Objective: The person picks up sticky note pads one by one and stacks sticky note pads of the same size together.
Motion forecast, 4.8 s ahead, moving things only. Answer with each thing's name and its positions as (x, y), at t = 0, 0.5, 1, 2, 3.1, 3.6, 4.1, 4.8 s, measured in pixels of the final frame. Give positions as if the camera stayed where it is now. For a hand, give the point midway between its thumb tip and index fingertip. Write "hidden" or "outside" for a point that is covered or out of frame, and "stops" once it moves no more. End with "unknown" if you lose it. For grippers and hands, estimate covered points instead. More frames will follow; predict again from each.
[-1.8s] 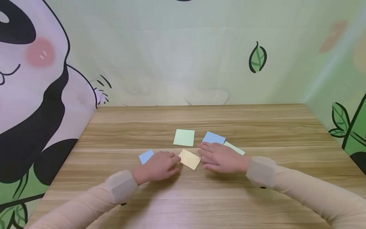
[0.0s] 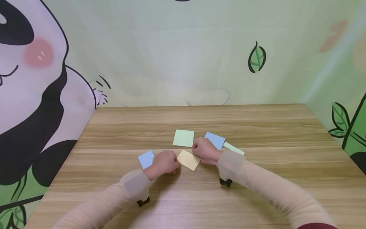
left hand: (174, 163) (178, 160) (178, 159) (177, 156) (179, 152) (179, 151) (178, 156) (177, 155)

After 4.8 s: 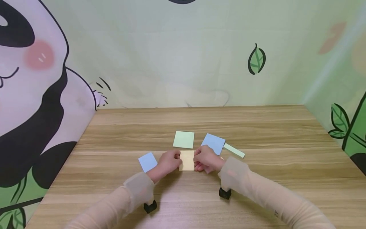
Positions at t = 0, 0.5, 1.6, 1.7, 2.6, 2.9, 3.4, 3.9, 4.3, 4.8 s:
blue rectangular sticky note pad: (148, 162) (148, 162) (148, 162) (148, 162) (149, 164) (150, 163) (153, 165) stops
left hand: (178, 157) (176, 155) (157, 161) (155, 162) (145, 167) (146, 167) (147, 166) (147, 159) (149, 159) (149, 157)
right hand: (192, 156) (192, 155) (168, 157) (166, 157) (159, 161) (159, 161) (161, 162) (160, 155) (161, 155) (161, 160)

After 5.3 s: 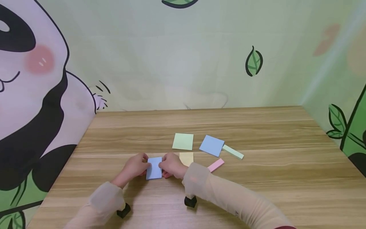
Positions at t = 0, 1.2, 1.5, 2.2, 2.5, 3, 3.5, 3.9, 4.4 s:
blue rectangular sticky note pad: (154, 168) (155, 167) (155, 167) (155, 168) (155, 168) (160, 166) (169, 165) (177, 164) (183, 163)
left hand: (150, 158) (155, 158) (157, 158) (156, 159) (157, 159) (162, 161) (171, 159) (177, 157) (182, 155)
right hand: (160, 162) (186, 151) (189, 150) (190, 150) (189, 150) (189, 149) (190, 150) (192, 150) (193, 151)

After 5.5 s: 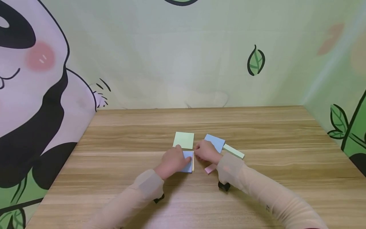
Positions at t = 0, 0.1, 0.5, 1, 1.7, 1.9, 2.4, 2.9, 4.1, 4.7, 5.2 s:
left hand: (182, 153) (180, 155) (175, 159) (177, 159) (175, 155) (176, 155) (176, 156) (178, 168) (176, 167) (178, 168) (182, 168)
right hand: (194, 151) (194, 151) (192, 153) (191, 154) (191, 151) (191, 151) (191, 148) (182, 144) stops

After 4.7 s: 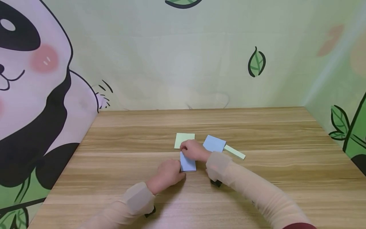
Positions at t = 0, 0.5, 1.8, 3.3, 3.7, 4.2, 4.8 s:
left hand: (179, 168) (183, 169) (179, 160) (180, 162) (180, 169) stops
right hand: (180, 147) (181, 146) (187, 144) (192, 148) (190, 149) stops

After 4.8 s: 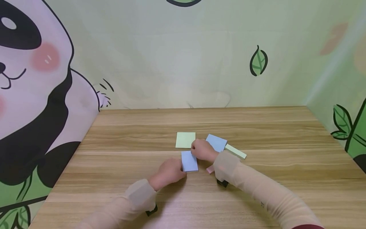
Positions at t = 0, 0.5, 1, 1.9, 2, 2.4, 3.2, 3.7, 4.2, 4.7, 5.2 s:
blue rectangular sticky note pad: (189, 161) (190, 162) (189, 163) (189, 165) (189, 165) (189, 164) (188, 168) stops
left hand: (180, 169) (179, 170) (179, 172) (179, 162) (179, 161) (180, 162) (180, 165) (180, 167) (177, 157) (176, 147) (176, 143)
right hand: (191, 149) (191, 149) (192, 151) (194, 152) (193, 152) (193, 154) (192, 157) (193, 159) (197, 153) (192, 140) (192, 138)

